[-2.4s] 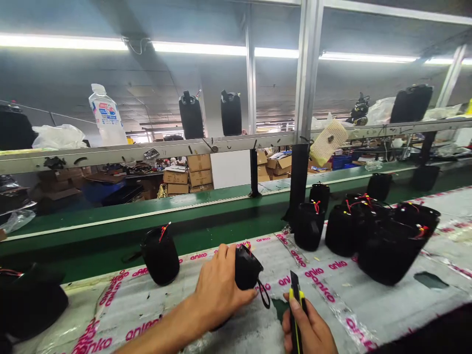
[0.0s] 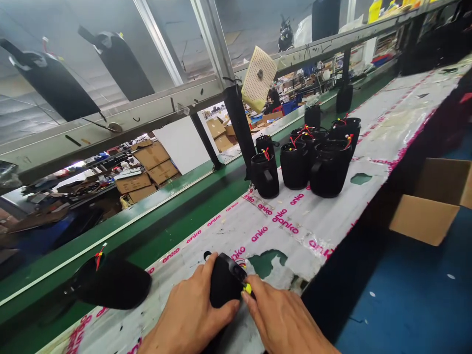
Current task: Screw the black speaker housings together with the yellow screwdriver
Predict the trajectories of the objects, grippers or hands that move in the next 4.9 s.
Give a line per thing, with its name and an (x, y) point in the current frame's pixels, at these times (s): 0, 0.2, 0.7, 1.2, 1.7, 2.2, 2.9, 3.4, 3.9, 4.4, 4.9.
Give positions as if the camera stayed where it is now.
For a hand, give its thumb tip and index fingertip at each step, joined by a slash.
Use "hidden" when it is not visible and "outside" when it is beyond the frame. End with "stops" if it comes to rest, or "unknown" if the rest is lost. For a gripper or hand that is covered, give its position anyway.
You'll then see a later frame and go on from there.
yellow and black utility knife: (246, 286) (248, 286) (252, 289) (252, 290) (254, 289) (247, 284) (227, 291) (210, 300) (218, 297) (223, 296) (218, 307)
black speaker housing: (223, 290) (226, 291) (227, 291) (228, 292) (229, 290) (220, 296) (194, 305) (192, 313) (198, 313) stops
left hand: (227, 300)/(216, 255) (230, 301)/(217, 253) (231, 301)/(217, 254) (233, 300)/(218, 253) (232, 305)/(223, 257) (232, 290)/(227, 261) (204, 278)/(180, 244) (199, 294)/(174, 254) (202, 289)/(176, 250) (208, 286)/(182, 254) (200, 280)/(176, 251)
right hand: (246, 293)/(247, 294) (251, 291)/(248, 289) (251, 293)/(249, 291) (252, 295)/(250, 291) (254, 294)/(255, 298) (250, 289)/(248, 287) (226, 299)/(225, 293) (213, 307)/(212, 294) (218, 304)/(218, 286) (233, 295)/(227, 297) (225, 308)/(218, 294)

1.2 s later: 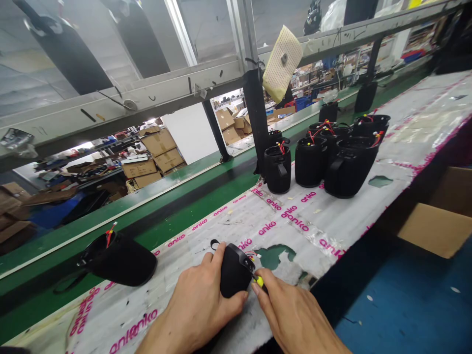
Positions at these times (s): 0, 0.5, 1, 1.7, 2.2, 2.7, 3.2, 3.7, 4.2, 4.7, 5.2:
yellow and black utility knife: (258, 280) (259, 280) (252, 273) (237, 278) (220, 285) (228, 283) (232, 282) (228, 293) (228, 277) stops
black speaker housing: (233, 279) (235, 278) (226, 283) (202, 288) (200, 295) (205, 296) (209, 293) (206, 293) stops
left hand: (239, 288)/(225, 242) (238, 292)/(230, 246) (239, 278)/(233, 250) (213, 263)/(188, 228) (207, 278)/(183, 238) (210, 274)/(185, 234) (216, 272)/(190, 238) (209, 265)/(184, 235) (210, 267)/(187, 232) (211, 268)/(188, 233) (214, 268)/(188, 233)
right hand: (258, 284)/(255, 281) (259, 284)/(260, 288) (255, 279)/(253, 276) (237, 286)/(234, 280) (224, 292)/(221, 279) (229, 289)/(227, 272) (243, 283)/(236, 284) (235, 295)/(227, 280) (233, 279)/(228, 274) (235, 278)/(228, 271) (234, 282)/(229, 270)

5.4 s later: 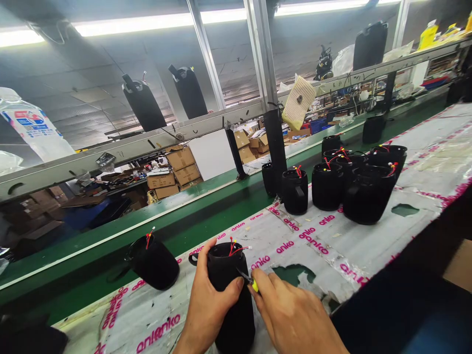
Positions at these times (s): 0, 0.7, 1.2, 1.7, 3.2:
left hand: (240, 275)/(217, 242) (239, 277)/(216, 245) (238, 279)/(214, 247) (234, 276)/(208, 247) (239, 278)/(221, 239)
right hand: (262, 286)/(254, 278) (267, 292)/(257, 287) (267, 291)/(257, 293) (263, 293)/(253, 293) (274, 290)/(255, 278)

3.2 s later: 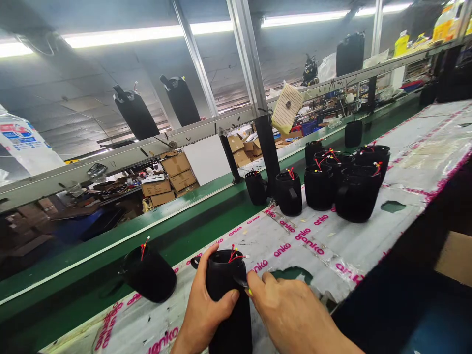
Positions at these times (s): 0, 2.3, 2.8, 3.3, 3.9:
yellow and black utility knife: (248, 290) (262, 250) (241, 188) (237, 197) (248, 284)
black speaker housing: (229, 301) (107, 319) (108, 314) (110, 307) (110, 307)
black speaker housing: (256, 188) (256, 188) (248, 197) (250, 219) (232, 290)
left hand: (236, 285)/(217, 245) (100, 295)/(71, 314) unknown
right hand: (272, 294)/(253, 284) (251, 251)/(251, 249) (238, 193)/(238, 185) (234, 203)/(235, 204) (254, 293)/(244, 289)

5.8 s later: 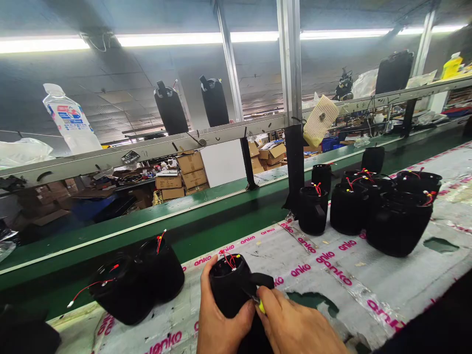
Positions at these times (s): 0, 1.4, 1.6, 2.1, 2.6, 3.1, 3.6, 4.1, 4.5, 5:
yellow and black utility knife: (260, 306) (261, 301) (260, 302) (263, 298) (263, 302) (263, 302) (262, 304) (257, 296) (265, 299) (263, 302)
left hand: (246, 296)/(218, 257) (250, 292)/(218, 257) (249, 292)/(218, 257) (243, 284)/(217, 254) (246, 288)/(220, 257) (246, 288)/(222, 259) (246, 290)/(220, 262) (244, 285)/(218, 259) (239, 284)/(218, 254) (241, 288)/(220, 254)

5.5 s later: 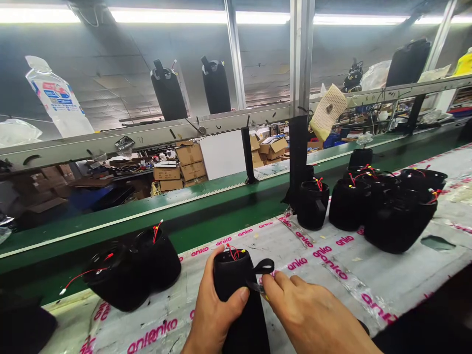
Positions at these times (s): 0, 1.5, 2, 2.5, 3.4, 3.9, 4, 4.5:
yellow and black utility knife: (261, 289) hidden hidden (284, 308) (277, 299) (280, 303) (280, 303) (278, 293)
black speaker housing: (240, 300) (241, 299) (253, 303) (240, 299) (244, 301) (247, 302) (248, 302) (241, 302)
left hand: (246, 285)/(224, 250) (232, 282)/(245, 260) (249, 287)/(256, 266) (253, 295)/(245, 260) (260, 297)/(247, 258) (259, 301)/(249, 261) (263, 303)/(252, 262) (255, 295)/(247, 261)

